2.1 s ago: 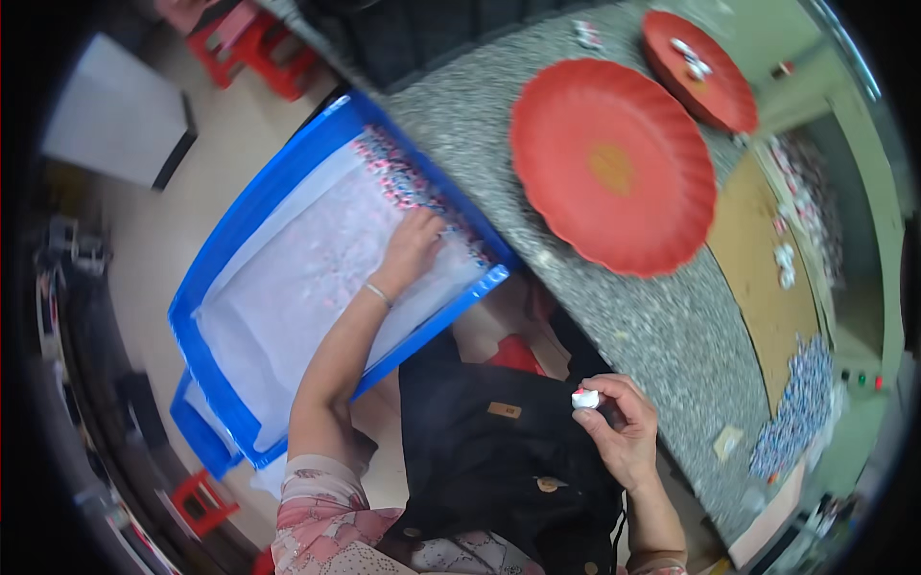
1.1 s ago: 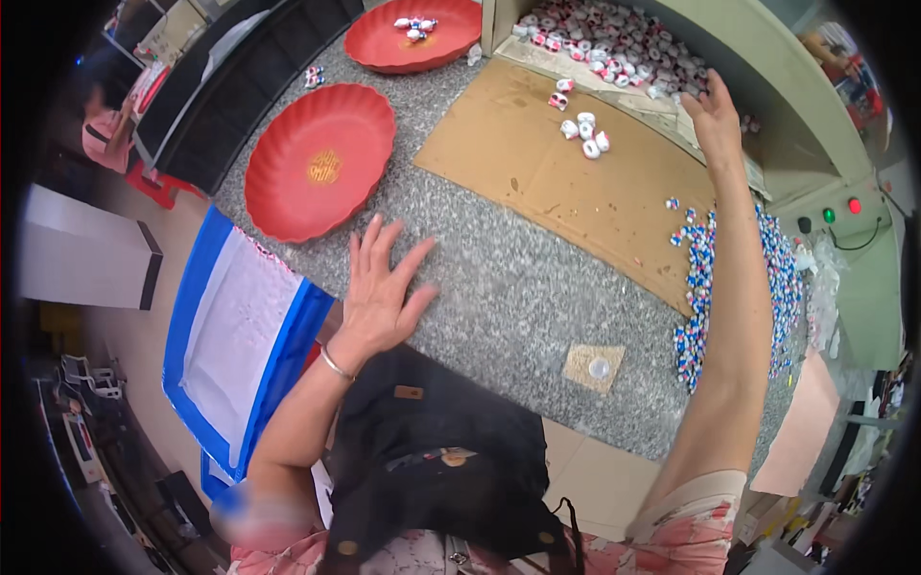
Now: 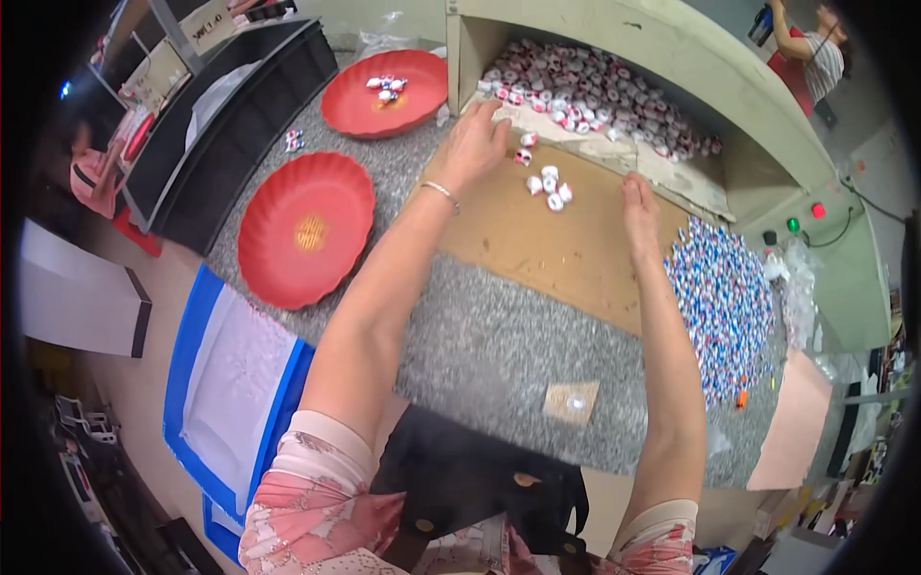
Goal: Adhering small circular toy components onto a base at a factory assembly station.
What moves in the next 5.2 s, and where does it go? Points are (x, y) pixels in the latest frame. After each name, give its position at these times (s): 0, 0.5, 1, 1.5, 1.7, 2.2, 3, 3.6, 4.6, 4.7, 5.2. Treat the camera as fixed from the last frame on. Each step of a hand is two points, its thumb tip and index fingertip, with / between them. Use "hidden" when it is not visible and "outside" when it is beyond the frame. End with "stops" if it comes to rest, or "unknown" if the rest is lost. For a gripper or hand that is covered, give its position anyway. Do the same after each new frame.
bunch of white and pink toy heads: hidden (559, 110) (552, 171) (552, 251) (546, 275) (557, 262) stops
white and pink toy head: hidden hidden hidden hidden hidden (527, 342) (531, 345) (563, 355) (528, 406) (531, 404) (556, 405)
small blue toy body: hidden hidden hidden hidden hidden hidden (640, 415) hidden (576, 399) (575, 399) (581, 408)
left hand: (506, 124)/(498, 104) (537, 76)/(522, 71) (577, 127)/(564, 121) (583, 194)/(572, 190) (573, 214)/(565, 207) (536, 199)/(529, 188) (523, 360)/(529, 349) (556, 366)/(569, 356) (520, 421)/(538, 392) (525, 419)/(541, 390) (549, 414)/(564, 394)
right hand: (626, 180)/(628, 175) (596, 89)/(601, 96) (575, 126)/(574, 127) (586, 200)/(579, 200) (577, 225)/(572, 220) (681, 320)/(688, 303) (646, 422)/(648, 411) (617, 434)/(615, 421) (588, 409)/(584, 397) stops

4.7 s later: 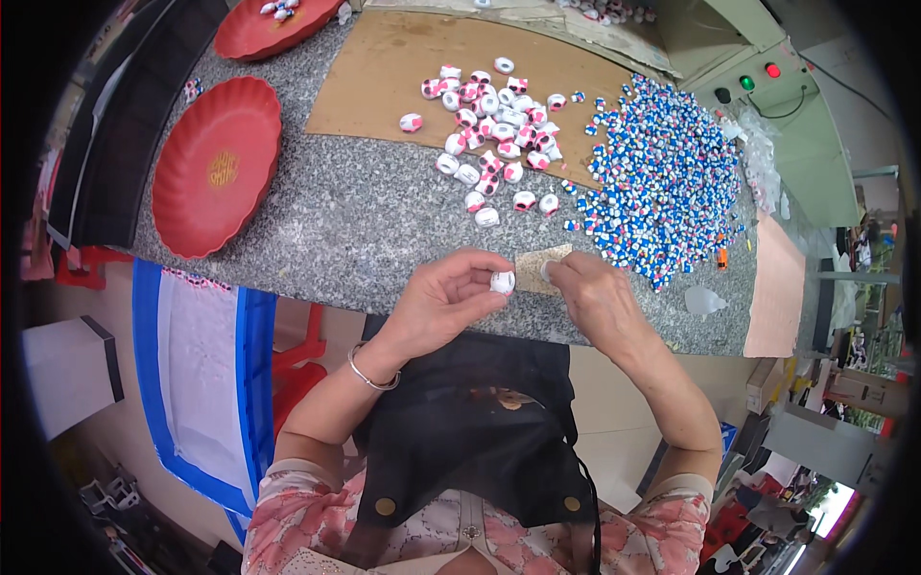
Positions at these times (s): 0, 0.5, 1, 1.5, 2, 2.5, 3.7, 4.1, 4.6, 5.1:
large red scalloped plate: (216, 168) (216, 168) (216, 168) (216, 168) (239, 173) (262, 164) stops
white and pink toy head: (502, 283) (529, 279) (534, 304) (300, 201) (234, 191) stops
white and pink toy head: (486, 217) (486, 217) (486, 217) (486, 217) (486, 217) hidden (507, 278) (539, 291) (537, 313) (264, 206)
small blue toy body: (551, 269) (561, 275) (549, 305) (315, 190) (226, 200) stops
small blue toy body: hidden hidden hidden hidden (617, 277) (605, 291) (555, 271) (555, 285) (549, 316) (272, 198)
left hand: (499, 302)/(510, 265) (525, 294)/(536, 265) (527, 303)/(549, 296) (301, 208)/(303, 187) (289, 216)/(286, 197) (483, 226)/(494, 211) (502, 296)/(513, 267) (528, 297)/(538, 271) (531, 313)/(550, 306) (272, 213)/(265, 188)
right hand: (561, 281)/(552, 270) (567, 279)/(561, 269) (546, 314)/(542, 299) (574, 291)/(574, 275) (617, 289)/(622, 278) (607, 300)/(595, 291) (566, 275)/(559, 264) (565, 286)/(556, 280) (545, 321)/(543, 307) (579, 233)/(574, 221)

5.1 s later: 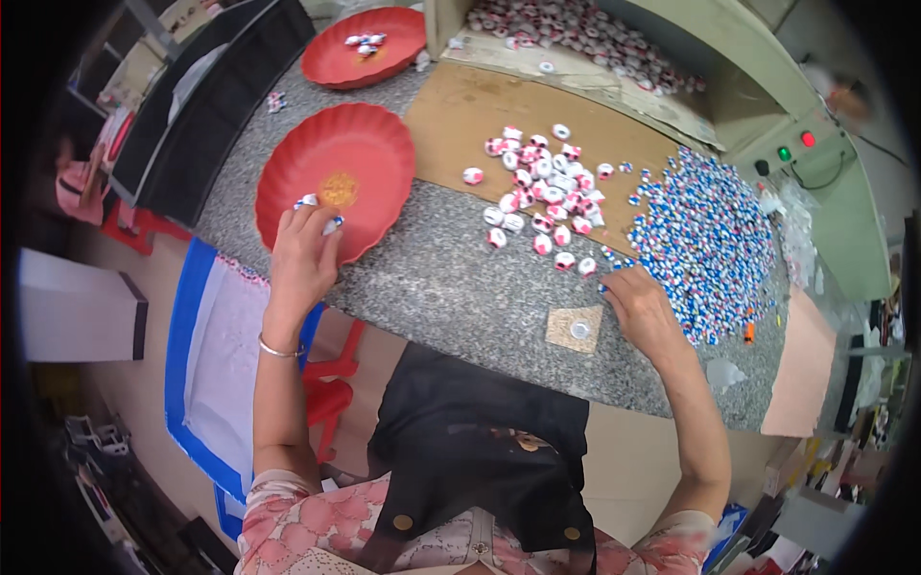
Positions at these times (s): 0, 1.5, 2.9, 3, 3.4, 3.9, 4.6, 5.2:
white and pink toy head: (330, 226) (290, 230) stops
white and pink toy head: (497, 237) (538, 325) (331, 232) (329, 233) (307, 240) stops
white and pink toy head: (512, 221) (512, 221) (512, 221) (512, 221) (506, 258) (497, 301) (513, 324) (562, 346)
small blue toy body: (338, 220) (299, 223) stops
small blue toy body: (603, 289) (585, 327) (344, 232) (341, 233) (307, 248) stops
small blue toy body: hidden hidden (622, 279) (619, 277) (616, 308) (609, 351) (580, 327) (577, 344)
left hand: (335, 233)/(333, 210) (533, 341)/(545, 314) (342, 230)/(342, 201) (352, 227)/(349, 198) (508, 228)/(529, 213) (502, 317)/(508, 291) (512, 341)/(520, 311) (552, 355)/(566, 331)
right hand: (611, 296)/(608, 284) (592, 335)/(590, 327) (628, 307)/(622, 295) (627, 307)/(622, 295) (616, 339)/(615, 332) (613, 355)/(611, 345) (593, 333)/(588, 326) (581, 351)/(575, 341)

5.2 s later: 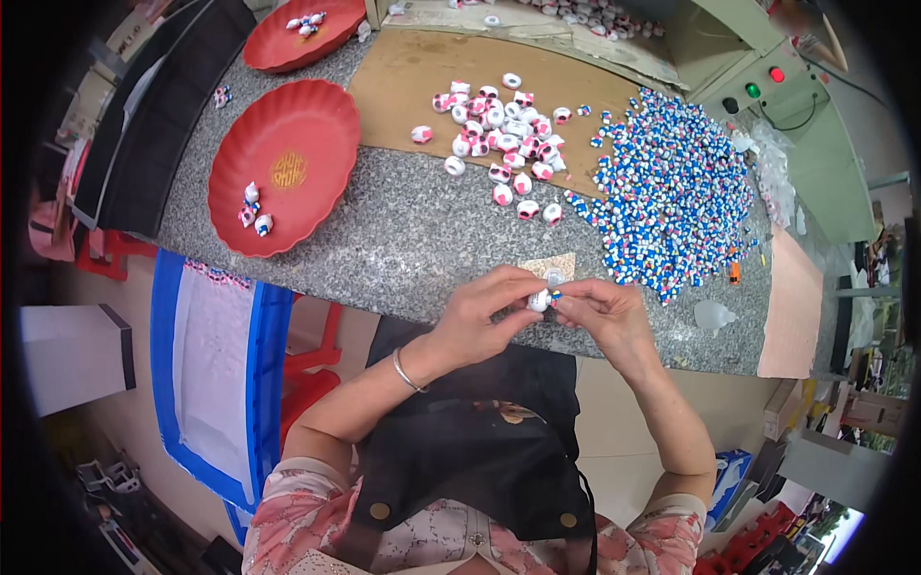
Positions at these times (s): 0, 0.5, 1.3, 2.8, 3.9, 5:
white and pink toy head: (538, 300) (521, 324) (314, 197) stops
white and pink toy head: (502, 194) (502, 194) (502, 194) (529, 290) (283, 207) (269, 228)
white and pink toy head: (527, 210) (527, 210) (527, 210) (527, 210) (527, 210) (469, 286)
small blue toy body: (554, 296) (532, 323) (307, 203) stops
small blue toy body: hidden hidden (610, 288) (555, 291) (291, 198) (264, 238)
small blue toy body: hidden hidden hidden hidden (598, 255) (565, 280)
left hand: (530, 312)/(541, 284) (522, 328)/(543, 320) (449, 213)/(455, 188) (526, 306)/(533, 278) (292, 217)/(290, 186) (467, 302)/(483, 267)
right hand: (559, 304)/(552, 294) (534, 333)/(530, 316) (617, 300)/(616, 287) (560, 297)/(556, 287) (603, 269)/(600, 253) (576, 287)/(570, 278)

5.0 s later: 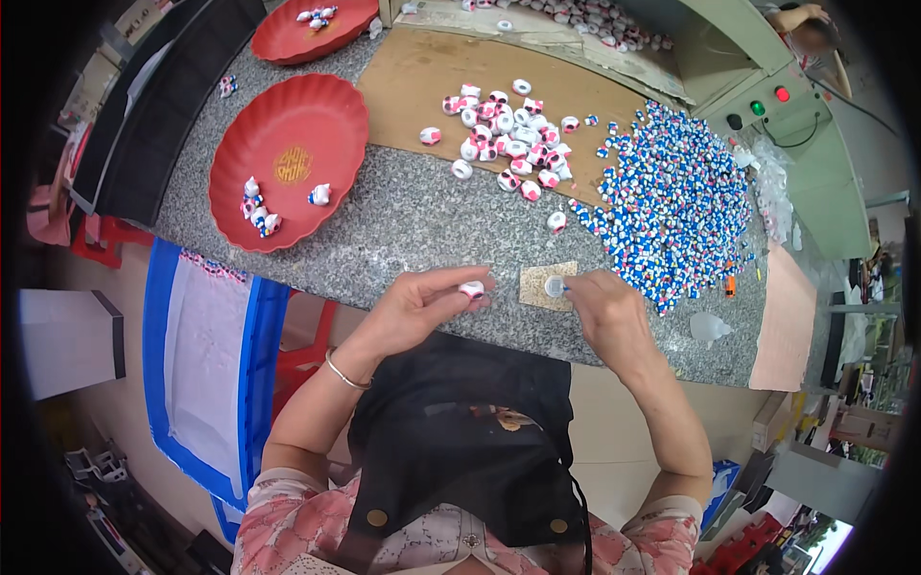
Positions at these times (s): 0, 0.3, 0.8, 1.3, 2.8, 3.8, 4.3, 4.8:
white and pink toy head: (472, 290) (477, 296) (521, 284) (538, 325) (285, 219) stops
white and pink toy head: (557, 221) (557, 221) (557, 221) (557, 221) (526, 245) (497, 289) (518, 288) (538, 329)
small blue toy body: (566, 287) (555, 285) (560, 286) (549, 325) (297, 223) stops
small blue toy body: hidden hidden hidden hidden (593, 293) (557, 283) (562, 283) (552, 330)
left hand: (468, 306)/(486, 272) (474, 316)/(492, 278) (517, 300)/(527, 270) (533, 328)/(558, 311) (526, 266)/(543, 239) (498, 311)/(506, 277) (517, 303)/(524, 277) (534, 332)/(555, 318)
right hand: (576, 295)/(571, 286) (571, 293)/(562, 285) (567, 294)/(566, 282) (557, 331)/(553, 317) (602, 306)/(591, 295) (568, 291)/(564, 283) (566, 295)/(565, 280) (553, 338)/(550, 323)

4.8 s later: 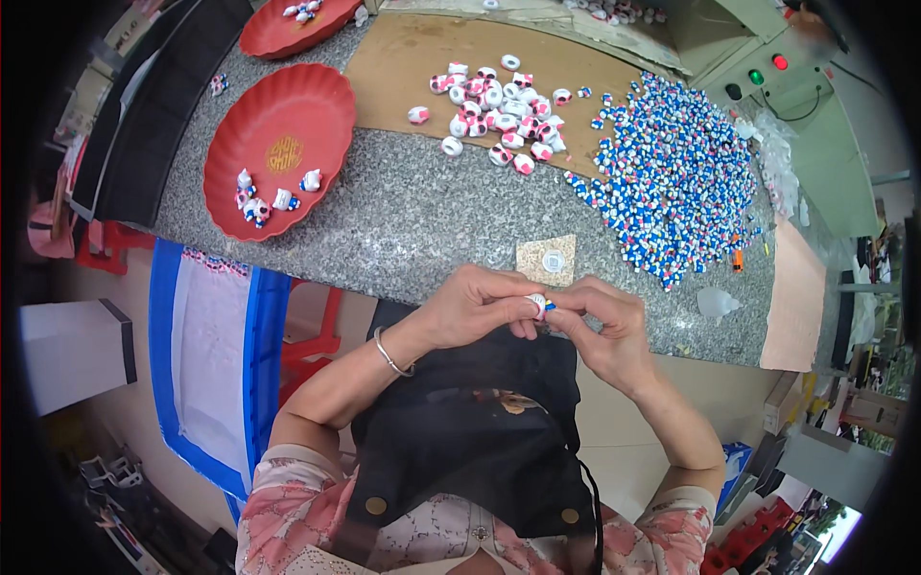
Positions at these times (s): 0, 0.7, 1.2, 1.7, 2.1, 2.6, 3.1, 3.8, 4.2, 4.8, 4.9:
white and pink toy head: (535, 306) (272, 201) (275, 194) stops
white and pink toy head: (452, 145) (452, 145) (451, 149) (474, 253) (479, 263) (509, 266) (542, 298) (318, 184) (292, 156) stops
white and pink toy head: (419, 115) (419, 115) (419, 115) (419, 115) (419, 115) (419, 115) (419, 115) (419, 115) (422, 118) (460, 253) (464, 262)
small blue toy body: (550, 306) (279, 196) stops
small blue toy body: hidden (625, 253) (624, 246) (596, 282) (559, 259) (561, 260) (559, 296) (329, 172) (298, 164) stops
small blue toy body: hidden hidden hidden hidden hidden hidden hidden (630, 262) (623, 270) (565, 264) (556, 261)
left hand: (531, 309)/(553, 294) (283, 203)/(273, 182) (463, 158)/(447, 138) (471, 270)/(488, 236) (482, 284)/(495, 252) (507, 284)/(514, 253) (534, 308)/(557, 281) (322, 199)/(327, 169) (412, 139)/(412, 122) (454, 264)/(461, 233) (459, 273)/(465, 242)
right hand: (550, 314)/(546, 298) (632, 265)/(630, 255) (632, 272)/(625, 261) (596, 288)/(595, 276) (571, 266)/(564, 256) (571, 268)/(568, 256) (562, 301)/(556, 291) (635, 288)/(631, 269) (627, 279)/(624, 268) (577, 272)/(570, 257) (574, 270)/(563, 257)

